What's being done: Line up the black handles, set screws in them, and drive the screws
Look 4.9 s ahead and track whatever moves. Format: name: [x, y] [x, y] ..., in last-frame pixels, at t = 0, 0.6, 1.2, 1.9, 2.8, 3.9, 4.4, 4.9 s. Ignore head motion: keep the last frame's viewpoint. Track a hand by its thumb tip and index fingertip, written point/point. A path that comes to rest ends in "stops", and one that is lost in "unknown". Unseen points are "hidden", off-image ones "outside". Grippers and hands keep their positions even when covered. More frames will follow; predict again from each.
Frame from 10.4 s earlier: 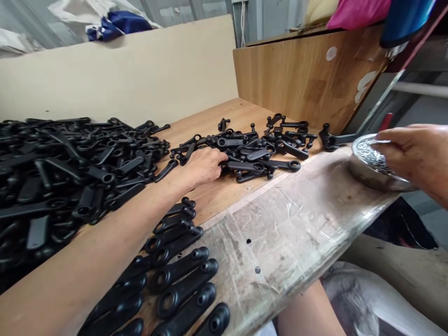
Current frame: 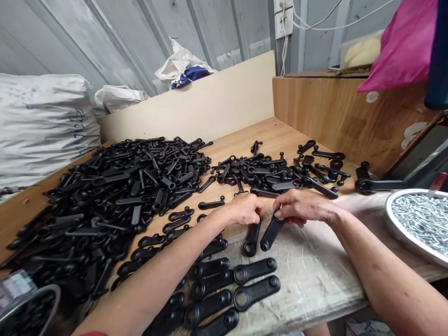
black crank handle: [252, 236] [258, 246] stops
black crank handle: [272, 231] [267, 177] [254, 211] [250, 236] stops
black crank handle: hidden hidden hidden [304, 196] [252, 227] stops
black crank handle: hidden hidden [283, 186] [255, 192] hidden [245, 216] stops
black crank handle: hidden hidden hidden hidden [258, 197] [241, 203] stops
black crank handle: hidden hidden hidden hidden hidden [254, 185] [309, 267] [324, 276]
black crank handle: hidden hidden hidden hidden hidden [292, 199] [305, 230] [323, 236]
left hand: [266, 222]/[259, 221] [268, 183]/[270, 175] [260, 207]/[256, 208] [246, 197]/[250, 198] unknown
right hand: [278, 216]/[279, 218] [277, 180]/[279, 185] [287, 188]/[290, 193] [312, 191]/[307, 196] [274, 196]/[271, 198] [299, 202]/[290, 206] [343, 234]/[314, 229] [322, 191]/[320, 195]

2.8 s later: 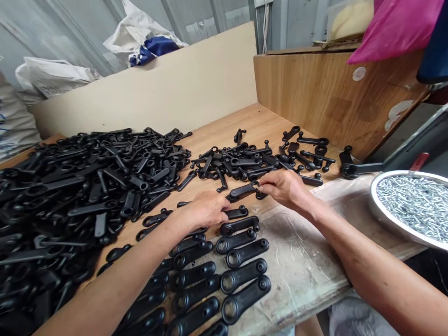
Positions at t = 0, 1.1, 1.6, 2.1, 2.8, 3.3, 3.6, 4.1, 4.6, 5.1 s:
black crank handle: [243, 191] [225, 199] [225, 199] [225, 199] [225, 199] [225, 199] [225, 199] hidden hidden hidden
black crank handle: hidden [237, 180] [299, 262] [314, 270] stops
black crank handle: hidden [279, 190] [293, 222] [311, 226] [310, 242] [295, 249] stops
black crank handle: hidden hidden [305, 181] [296, 178] [293, 212] [276, 227] stops
black crank handle: hidden hidden hidden hidden hidden [259, 173] [266, 172] [264, 190] [273, 211] [268, 212]
black crank handle: hidden hidden hidden hidden hidden hidden hidden hidden [262, 178] [256, 191]
right hand: [260, 189]/[256, 192] [286, 194]/[277, 198] [330, 223]/[302, 220] [309, 180]/[306, 184] [296, 216]/[278, 211] [269, 169]/[263, 171] [279, 174]/[274, 176] [276, 193]/[272, 195] [270, 179]/[261, 178] [272, 190]/[266, 187]

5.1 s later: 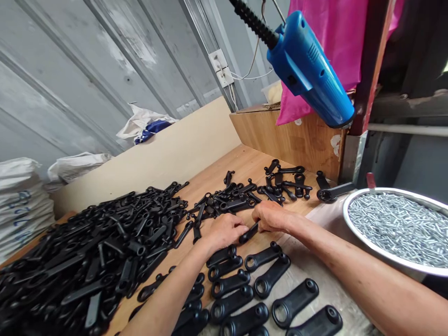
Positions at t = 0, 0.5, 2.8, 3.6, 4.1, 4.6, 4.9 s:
black crank handle: [249, 233] [258, 241] stops
black crank handle: hidden hidden [258, 204] [245, 208] [245, 218] hidden hidden
left hand: [248, 227]/[241, 230] [257, 232]/[252, 232] [247, 235]/[240, 239] [246, 207]/[244, 209] [247, 216]/[245, 215] [262, 226]/[256, 229] [237, 202]/[235, 197]
right hand: [264, 230]/[258, 227] [275, 196]/[269, 195] [269, 209]/[268, 210] [274, 191]/[272, 191] unknown

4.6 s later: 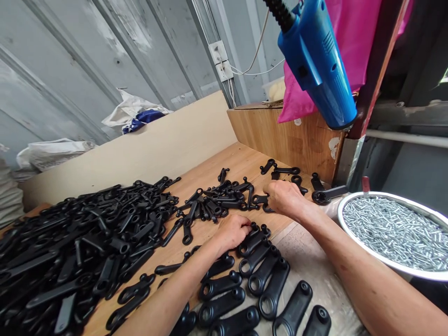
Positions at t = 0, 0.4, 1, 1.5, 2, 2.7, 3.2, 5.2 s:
black crank handle: hidden [239, 208] [239, 226] hidden hidden hidden hidden hidden
black crank handle: hidden hidden hidden [256, 191] [239, 202] hidden hidden hidden
black crank handle: hidden hidden hidden hidden hidden [170, 224] [115, 247] hidden
left hand: [255, 226]/[249, 230] [231, 201]/[229, 196] [239, 220]/[236, 221] [231, 211]/[237, 211] [195, 234]/[200, 229] [169, 237]/[169, 235] [100, 258]/[124, 236] unknown
right hand: [273, 196]/[268, 198] [251, 207]/[245, 206] unknown

